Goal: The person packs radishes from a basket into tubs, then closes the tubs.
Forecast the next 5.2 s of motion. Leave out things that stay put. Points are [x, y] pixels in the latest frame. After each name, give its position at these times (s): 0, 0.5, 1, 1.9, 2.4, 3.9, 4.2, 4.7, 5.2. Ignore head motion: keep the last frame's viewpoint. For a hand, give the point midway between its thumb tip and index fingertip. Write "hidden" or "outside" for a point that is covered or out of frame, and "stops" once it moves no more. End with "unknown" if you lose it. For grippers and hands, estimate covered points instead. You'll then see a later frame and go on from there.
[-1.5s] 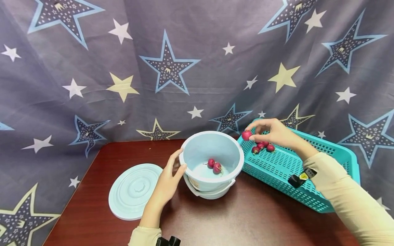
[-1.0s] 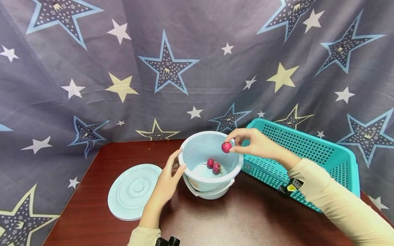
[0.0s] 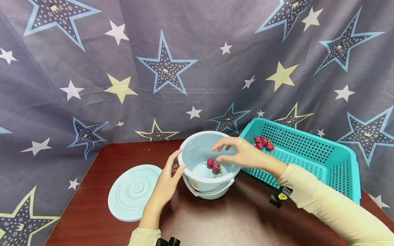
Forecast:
red radish: [204, 168] [197, 173] stops
red radish: hidden hidden hidden hidden hidden [256, 150] [258, 147] [256, 146] [254, 141]
right hand: [211, 154] [229, 142] [242, 140] [245, 161] [246, 162] [250, 149] [252, 146] [250, 144] [247, 139]

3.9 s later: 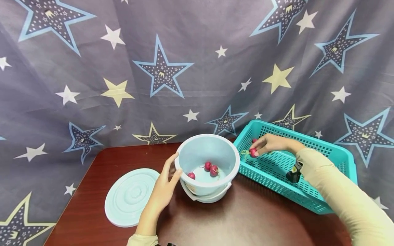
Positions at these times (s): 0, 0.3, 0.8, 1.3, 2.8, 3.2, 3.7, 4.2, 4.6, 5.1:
red radish: [254, 152] [256, 149] [253, 148] [251, 143] hidden hidden hidden hidden hidden hidden
right hand: [248, 152] [249, 148] [247, 147] [244, 142] [206, 152] [211, 145] [231, 132] [249, 131] [256, 135] [262, 140]

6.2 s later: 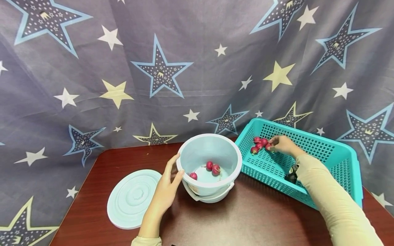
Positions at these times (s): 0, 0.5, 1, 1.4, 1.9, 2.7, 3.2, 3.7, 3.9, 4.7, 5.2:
red radish: [269, 147] [271, 143] [268, 137] [266, 134] [260, 130] [241, 139] [220, 153] [211, 166] [211, 166] [205, 181] [205, 181]
right hand: [264, 146] [265, 141] [262, 135] [260, 133] [255, 129] [236, 137] [216, 152] [207, 165] [206, 165] [227, 141] [244, 137]

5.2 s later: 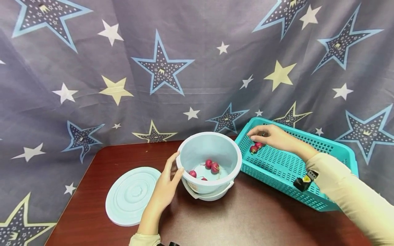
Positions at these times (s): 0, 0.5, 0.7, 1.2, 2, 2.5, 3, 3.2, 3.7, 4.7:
red radish: [254, 149] [254, 149] [254, 149] [254, 149] [255, 148] [255, 144] [256, 141] [256, 140] [255, 139] [243, 141]
right hand: [244, 136] [251, 139] [251, 141] [249, 144] [248, 150] [248, 145] [249, 142] [250, 140] [248, 139] [237, 140]

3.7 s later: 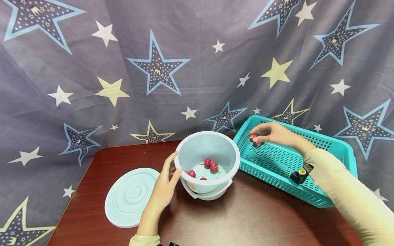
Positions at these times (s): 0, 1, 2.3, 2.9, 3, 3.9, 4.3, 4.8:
red radish: [253, 137] [240, 139] [212, 163] [202, 178] stops
right hand: [246, 137] [235, 139] [206, 163] [205, 166] [206, 165] [231, 138] [244, 132] [256, 130]

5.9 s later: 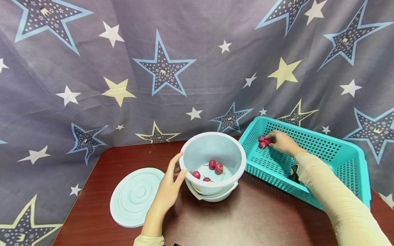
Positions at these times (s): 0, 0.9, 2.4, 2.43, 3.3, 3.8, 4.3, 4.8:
red radish: [268, 140] [270, 141] [261, 132] [261, 132] [229, 152] [224, 160] [209, 171] [209, 171]
right hand: [263, 141] [265, 142] [257, 131] [256, 131] [225, 153] [219, 160] [224, 145] [242, 128]

